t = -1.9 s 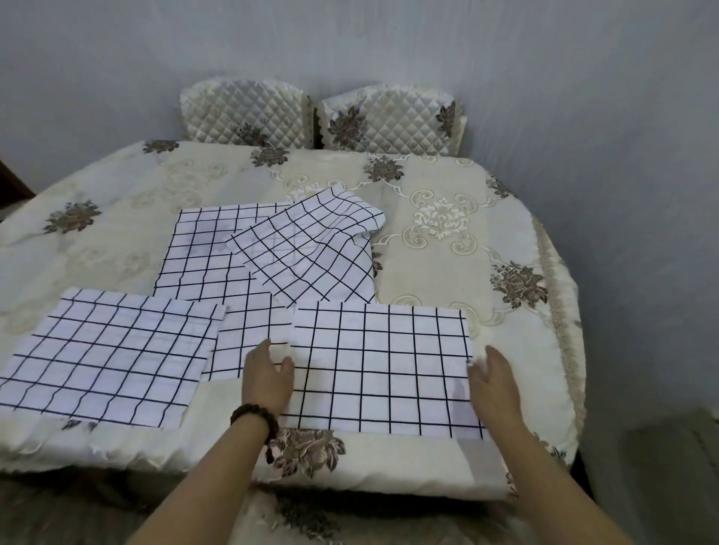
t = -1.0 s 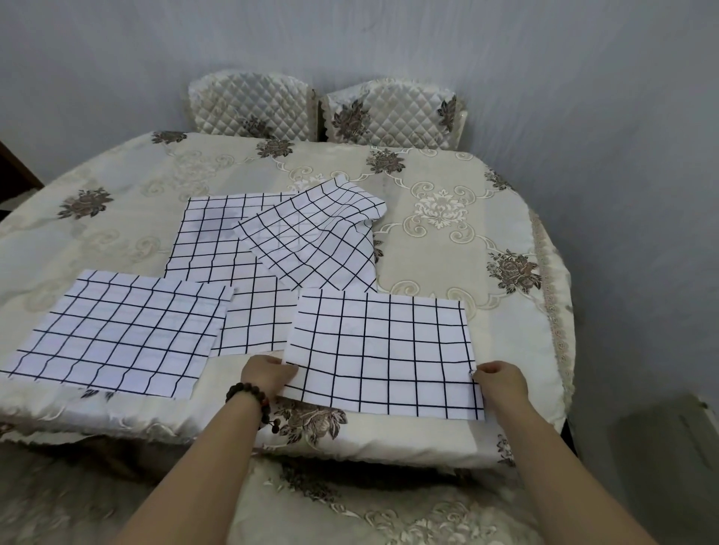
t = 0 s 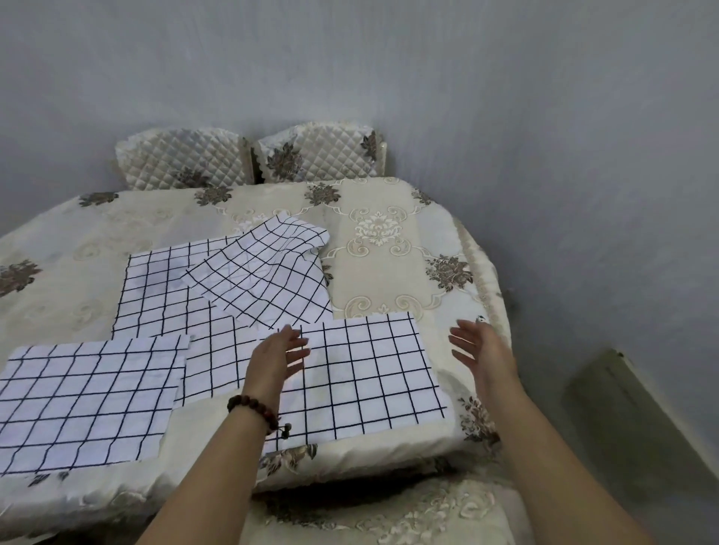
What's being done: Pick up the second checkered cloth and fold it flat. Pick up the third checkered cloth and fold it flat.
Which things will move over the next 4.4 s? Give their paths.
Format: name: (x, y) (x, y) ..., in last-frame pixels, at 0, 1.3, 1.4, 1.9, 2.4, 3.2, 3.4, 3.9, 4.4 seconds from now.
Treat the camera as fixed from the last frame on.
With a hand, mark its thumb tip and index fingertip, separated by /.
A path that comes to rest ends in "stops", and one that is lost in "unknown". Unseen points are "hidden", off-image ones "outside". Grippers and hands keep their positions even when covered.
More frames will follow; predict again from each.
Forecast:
white checkered cloth: (267, 273) (267, 273) (267, 273) (267, 273) (267, 273) (267, 273) (267, 273) (267, 273) (256, 316)
left hand: (293, 325)/(308, 332) (620, 296)/(640, 303) (605, 285)/(623, 289) (542, 244)/(551, 244) (452, 198)/(455, 196) (361, 238)/(353, 237) (333, 255)/(328, 255) (262, 294)/(236, 313) (250, 289)/(256, 298)
right hand: (476, 328)/(459, 324) outside outside (658, 252)/(649, 252) (527, 176)/(522, 178) (358, 176)/(356, 181) (340, 198)/(342, 203) (318, 227)/(322, 230) (314, 222)/(323, 219)

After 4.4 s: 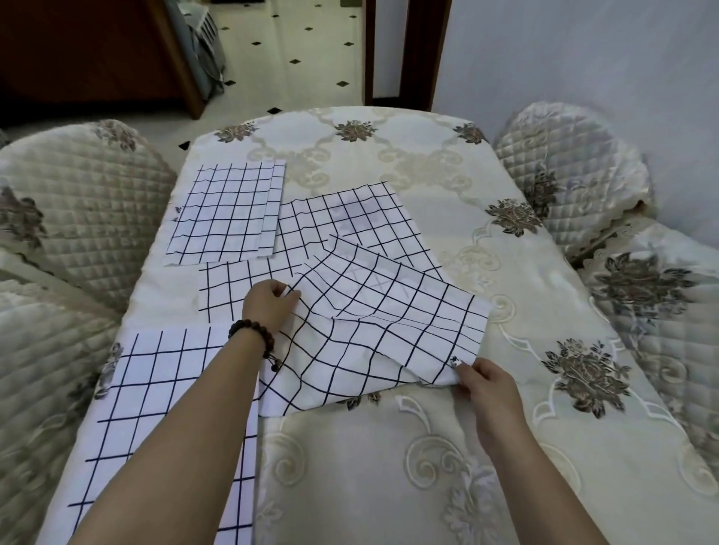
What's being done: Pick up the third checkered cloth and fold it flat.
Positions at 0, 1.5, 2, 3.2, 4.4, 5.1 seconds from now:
white checkered cloth: (371, 324) outside outside (495, 504) (474, 471) (471, 466)
left hand: (297, 289)/(287, 300) (357, 276)/(353, 253) (348, 472)/(345, 457) (377, 398)/(372, 388) (369, 359)/(353, 353) (458, 432)/(444, 389)
right hand: (453, 360)/(465, 377) outside outside/(656, 544) (602, 451)/(594, 443) (583, 401)/(598, 400) (474, 430)/(482, 394)

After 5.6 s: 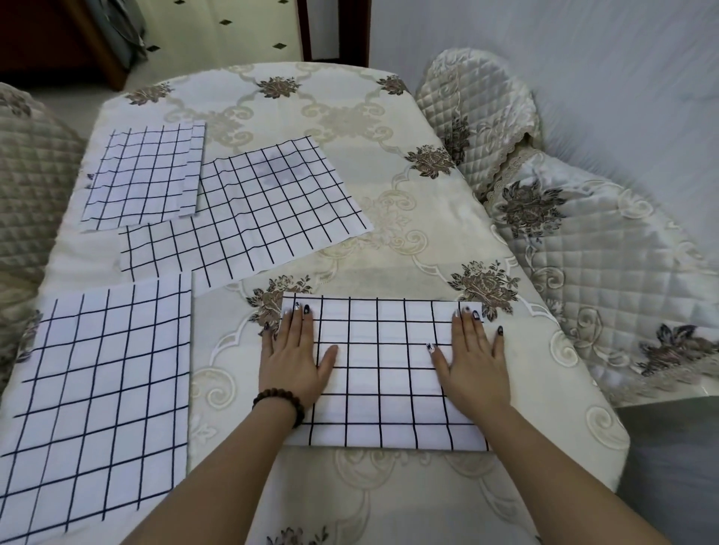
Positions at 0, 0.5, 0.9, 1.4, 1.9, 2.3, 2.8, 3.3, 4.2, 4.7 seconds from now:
white checkered cloth: (384, 371) (384, 371) (384, 371) (384, 371) (384, 371) (387, 369) (391, 366) (393, 326) (497, 317) (469, 333)
left hand: (331, 343)/(302, 307) (360, 400)/(351, 360) (359, 412)/(342, 366) (323, 411)/(299, 366) (263, 404)/(248, 373) (209, 423)/(211, 401) (255, 394)/(206, 325) (269, 310)/(276, 299) (382, 244)/(373, 259) (394, 262)/(388, 268)
right hand: (438, 345)/(463, 312) (374, 407)/(386, 370) (383, 417)/(400, 379) (445, 416)/(466, 375) (326, 456)/(338, 394) (311, 461)/(299, 436) (327, 373)/(319, 384) (489, 295)/(483, 260) (685, 207)/(707, 191) (523, 241)/(529, 241)

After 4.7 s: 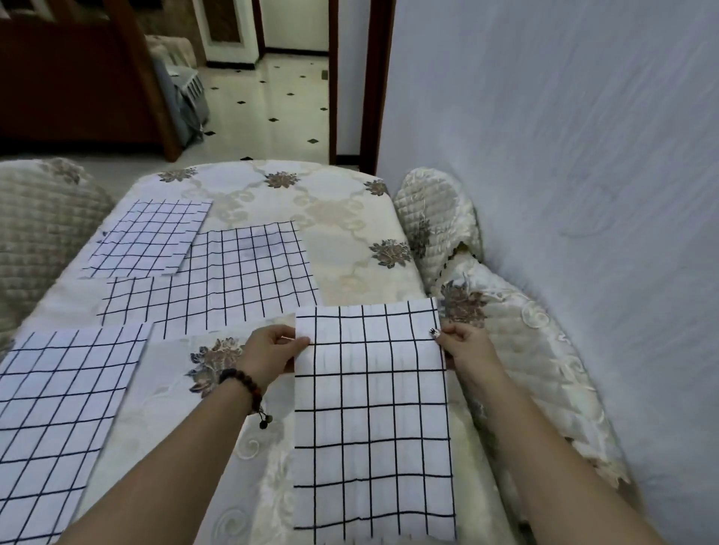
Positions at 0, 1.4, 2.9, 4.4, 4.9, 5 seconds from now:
white checkered cloth: (372, 416) (376, 392) stops
left hand: (307, 340)/(303, 344) (345, 384)/(336, 359) (377, 366)/(368, 338) (363, 419)/(339, 395) (303, 388)/(298, 370) (256, 385)/(266, 374)
right hand: (430, 336)/(433, 337) (410, 388)/(420, 361) (382, 360)/(389, 332) (400, 415)/(419, 383) (406, 388)/(414, 369) (408, 373)/(398, 368)

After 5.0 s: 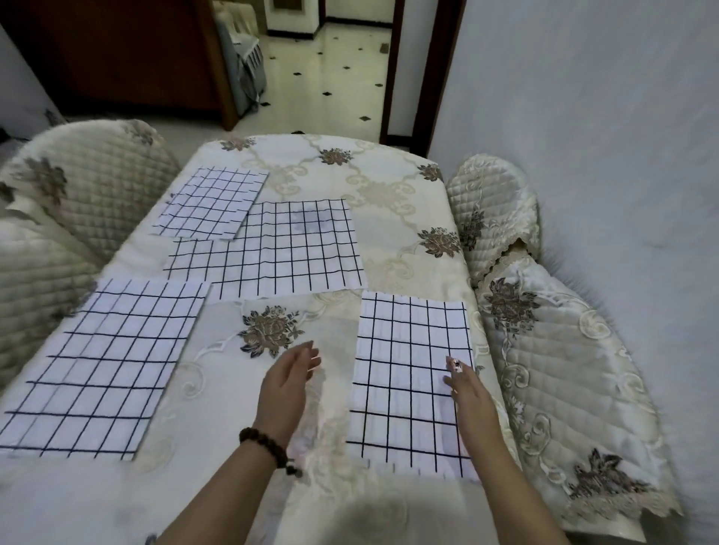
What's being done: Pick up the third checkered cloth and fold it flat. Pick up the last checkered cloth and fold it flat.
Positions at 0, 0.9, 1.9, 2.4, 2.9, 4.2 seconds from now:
left hand: (305, 353)/(315, 345) outside outside outside outside (132, 55)/(139, 60)
right hand: (452, 365)/(441, 359) outside outside outside outside (168, 72)/(164, 72)

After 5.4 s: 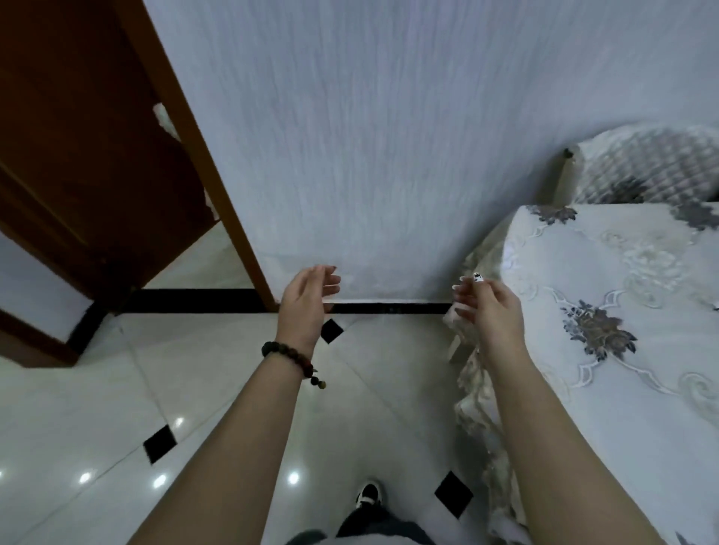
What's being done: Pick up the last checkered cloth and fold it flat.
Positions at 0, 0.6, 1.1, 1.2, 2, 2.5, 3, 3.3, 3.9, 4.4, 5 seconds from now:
left hand: (318, 268)/(338, 272) (451, 156)/(461, 167) (553, 139)/(558, 149) (585, 148)/(590, 157) outside outside outside outside outside outside outside
right hand: (476, 279)/(461, 284) (547, 206)/(537, 205) (618, 209)/(611, 205) (645, 224)/(637, 220) outside outside outside outside outside outside outside

